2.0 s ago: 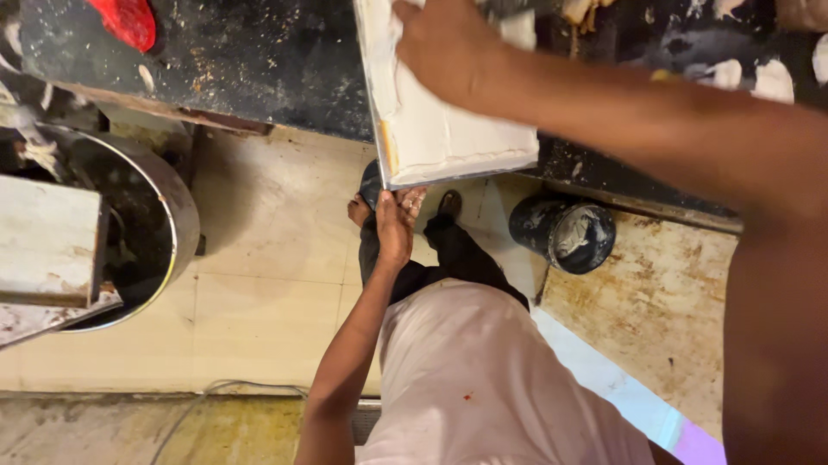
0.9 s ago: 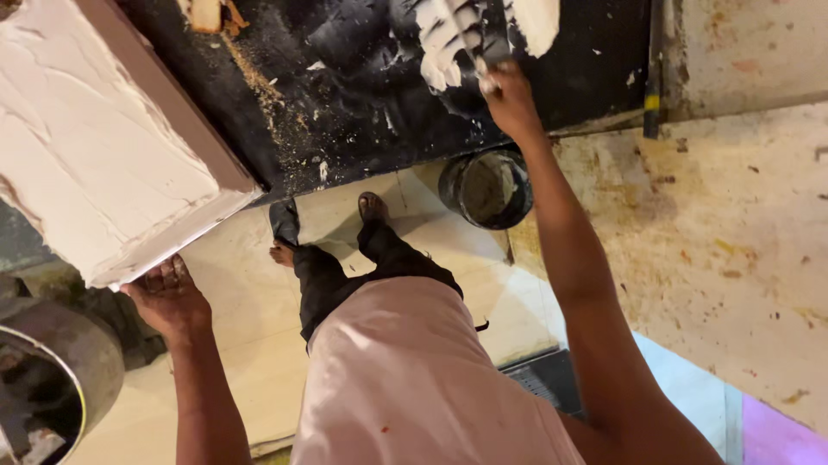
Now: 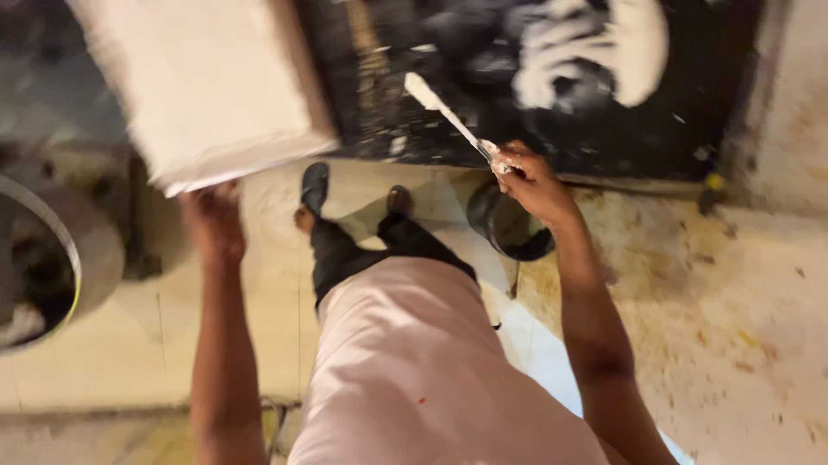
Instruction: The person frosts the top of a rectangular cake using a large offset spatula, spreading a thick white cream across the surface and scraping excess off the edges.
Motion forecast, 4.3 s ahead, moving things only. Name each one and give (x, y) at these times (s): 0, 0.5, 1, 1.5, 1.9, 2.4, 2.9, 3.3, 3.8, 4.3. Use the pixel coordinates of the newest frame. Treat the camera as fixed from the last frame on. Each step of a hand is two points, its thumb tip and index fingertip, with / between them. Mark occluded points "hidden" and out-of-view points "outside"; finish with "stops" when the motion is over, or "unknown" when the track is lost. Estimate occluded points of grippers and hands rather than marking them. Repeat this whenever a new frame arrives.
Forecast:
rectangular frosted cake on board: (207, 71) (197, 72) (197, 52) (214, 73) (216, 40) (217, 28) (170, 42) (193, 49) (171, 41) (164, 35)
long wooden-handled icing spatula: (492, 152) (200, 55) (185, 101) (252, 105) (293, 108) (642, 139) (451, 149) (227, 71) (123, 80) (109, 32)
left hand: (180, 197)/(202, 180) (185, 185)/(205, 172) (188, 175)/(212, 173) (189, 176)/(212, 166) (196, 180)/(216, 159) (183, 175)/(210, 152) (159, 180)/(182, 162) (168, 167)/(190, 160) (169, 162)/(200, 160) (168, 162)/(198, 158)
right hand: (496, 167)/(493, 165) (128, 120)/(125, 109) (138, 144)/(138, 125) unknown

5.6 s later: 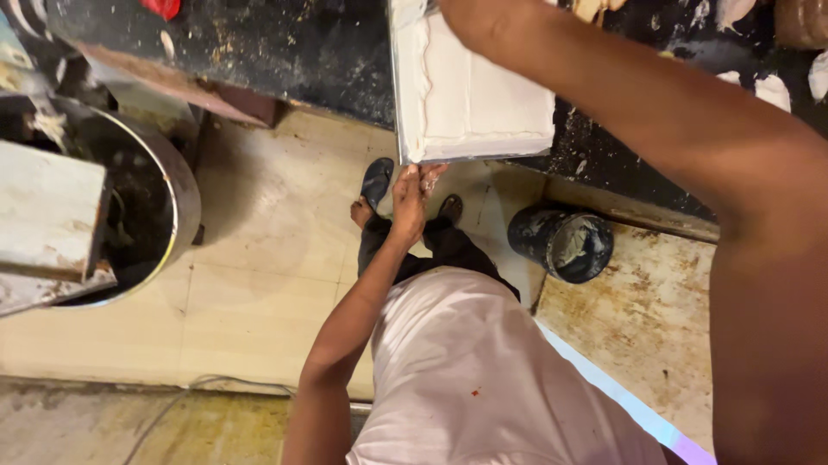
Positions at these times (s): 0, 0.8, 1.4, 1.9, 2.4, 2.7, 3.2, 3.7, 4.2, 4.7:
rectangular frosted cake on board: (468, 71) (525, 52) (469, 63) (451, 46) (448, 40) (449, 42) (445, 62) (443, 46) (430, 82) (460, 52)
long wooden-handled icing spatula: (427, 10) (751, 211) (696, 212) (600, 88) (550, 96) (555, 79) (544, 64) (532, 48) (547, 60) (723, 130)
left hand: (413, 165)/(434, 167) (413, 166)/(431, 155) (369, 157)/(384, 145) (377, 151)/(397, 148) (382, 145)/(403, 151) (383, 145)/(403, 151) (381, 151)/(399, 151) (375, 170)/(393, 159) (374, 181)/(382, 159) (393, 158)/(414, 144)
right hand: (476, 47)/(478, 42) (742, 219)/(749, 209) (691, 219)/(688, 212) (482, 139)/(479, 136) (457, 143)/(464, 131) (462, 138)/(466, 113) unknown

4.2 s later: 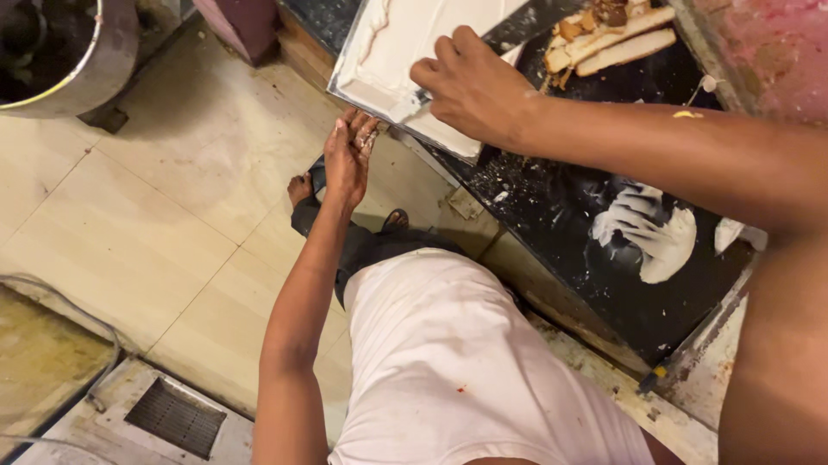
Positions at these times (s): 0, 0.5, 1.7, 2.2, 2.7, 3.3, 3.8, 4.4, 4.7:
rectangular frosted cake on board: (420, 45) (458, 36) (470, 89) (470, 90) (533, 112) (555, 112) stops
long wooden-handled icing spatula: (515, 31) (650, 173) (652, 312) (642, 267) (642, 299) (597, 287) (685, 304) (686, 298) (661, 300)
left hand: (337, 121)/(355, 109) (366, 113)/(392, 111) (345, 127)/(380, 143) (406, 158)/(439, 160) (442, 130)/(448, 125) (457, 144)/(464, 142) (429, 159)/(438, 158) (434, 153)/(426, 154) (406, 169)/(392, 169)
right hand: (456, 104)/(471, 99) (596, 173)/(581, 160) (657, 304)/(662, 291) (644, 261)/(642, 250) (623, 309)/(629, 300) (589, 301)/(609, 292) (671, 308)/(697, 302) (661, 315)/(693, 299) (654, 301)/(669, 292)

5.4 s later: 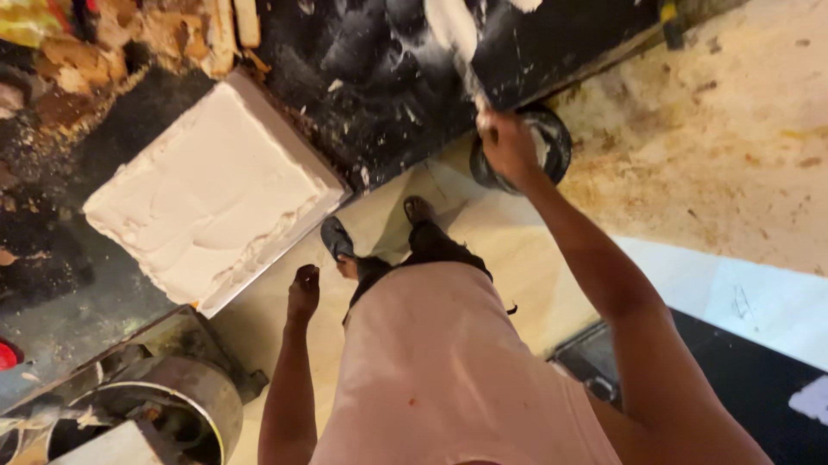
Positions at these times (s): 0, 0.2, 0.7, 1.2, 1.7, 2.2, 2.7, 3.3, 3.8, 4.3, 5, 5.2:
long wooden-handled icing spatula: (481, 103) (524, 75) (548, 119) (501, 127) (494, 84) (445, 103) (488, 102) (455, 104) (439, 114) (371, 130) (492, 94) (499, 117)
left hand: (317, 264)/(313, 260) (335, 259)/(332, 253) (438, 214)/(433, 202) (305, 234)/(298, 225) (200, 267)/(174, 259) (253, 255)/(239, 249) (374, 216)/(371, 196) (437, 172)/(438, 173) (387, 219)/(388, 217) (374, 206)/(380, 205) (226, 346)/(227, 333) (178, 354)/(198, 323)
right hand: (493, 121)/(488, 101) (514, 104)/(506, 93) (540, 126)/(544, 99) (507, 138)/(505, 113) (505, 117)/(495, 80) (449, 112)/(450, 86) (498, 130)/(488, 97) (472, 68)/(469, 56) outside (476, 86)/(471, 61) (491, 123)/(502, 91) (507, 145)/(504, 109)

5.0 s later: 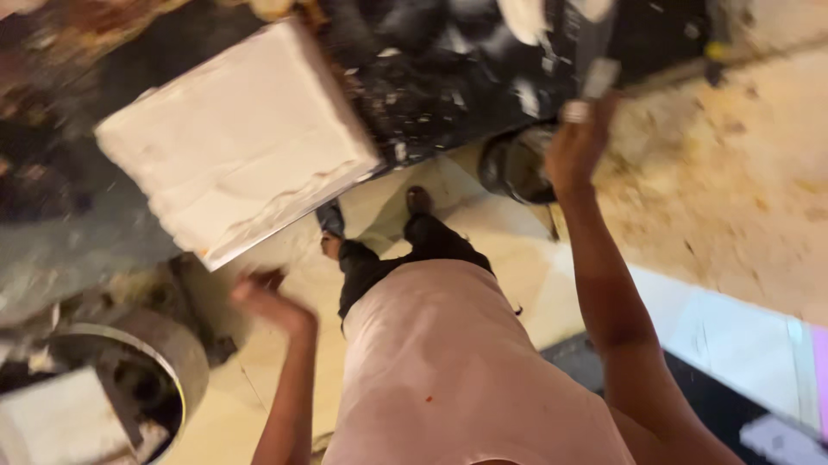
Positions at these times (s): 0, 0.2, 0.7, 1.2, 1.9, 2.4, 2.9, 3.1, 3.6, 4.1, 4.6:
rectangular frosted cake on board: (239, 145) (239, 145) (239, 136) (237, 133) (223, 146) (207, 131) (210, 127) (207, 128) (215, 129) (240, 127) (262, 100)
long wooden-handled icing spatula: (585, 84) (573, 112) (559, 95) (433, 127) (68, 140) (91, 62) (45, 137) (78, 71) (101, 80) (401, 131) (620, 39)
left hand: (255, 282)/(256, 269) (191, 283)/(215, 257) (197, 263)/(208, 240) (196, 250)/(206, 232) (199, 247)/(215, 241) (197, 245)/(213, 234) (195, 244)/(214, 232) (194, 246)/(213, 233) (198, 243)/(214, 237) (215, 241)/(230, 221) (207, 231)/(229, 221)
right hand: (575, 113)/(597, 83) (573, 141)/(581, 105) (560, 113)/(560, 95) (431, 136)/(428, 136) (110, 144)/(113, 140) (88, 128)/(92, 121) (78, 132)/(80, 121) (86, 143)/(81, 131) (98, 152)/(102, 143) (394, 130)/(388, 120) (610, 50)/(612, 42)

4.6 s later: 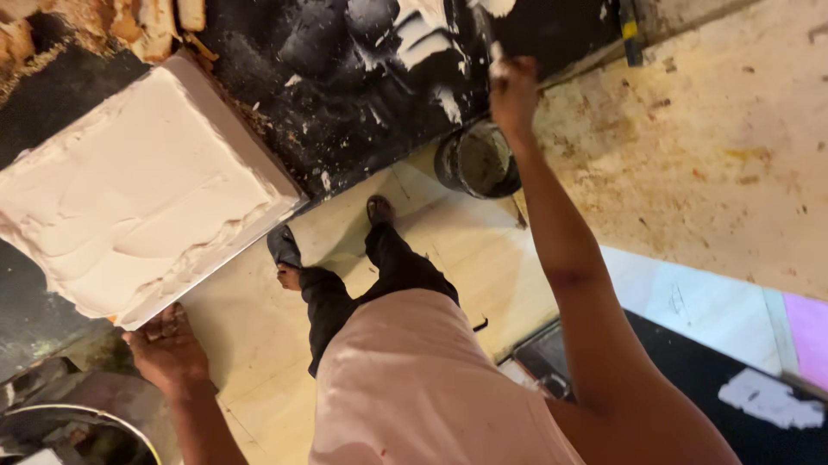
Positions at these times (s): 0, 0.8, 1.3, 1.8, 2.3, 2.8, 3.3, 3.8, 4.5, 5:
rectangular frosted cake on board: (145, 191) (130, 226) (106, 234) (88, 232) (80, 240) (83, 214) (143, 223) (131, 214) (136, 218) (124, 226)
long wooden-handled icing spatula: (498, 62) (386, 154) (29, 217) outside outside (11, 245) (83, 200) (486, 86) (437, 76) (164, 275)
left hand: (120, 332)/(143, 315) (103, 363)/(118, 338) (108, 349)/(124, 333) (104, 347)/(122, 335) (95, 351)/(115, 336) (108, 343)/(122, 331) (121, 350)/(136, 329) (109, 352)/(128, 324) (114, 355)/(129, 328) (98, 354)/(120, 335)
right hand: (492, 74)/(492, 66) (385, 158)/(382, 159) (6, 290)/outside outside outside (31, 332)/(29, 318) (43, 278)/(43, 275) (479, 96)/(478, 89) (437, 78)/(436, 71) (183, 285)/(162, 280)

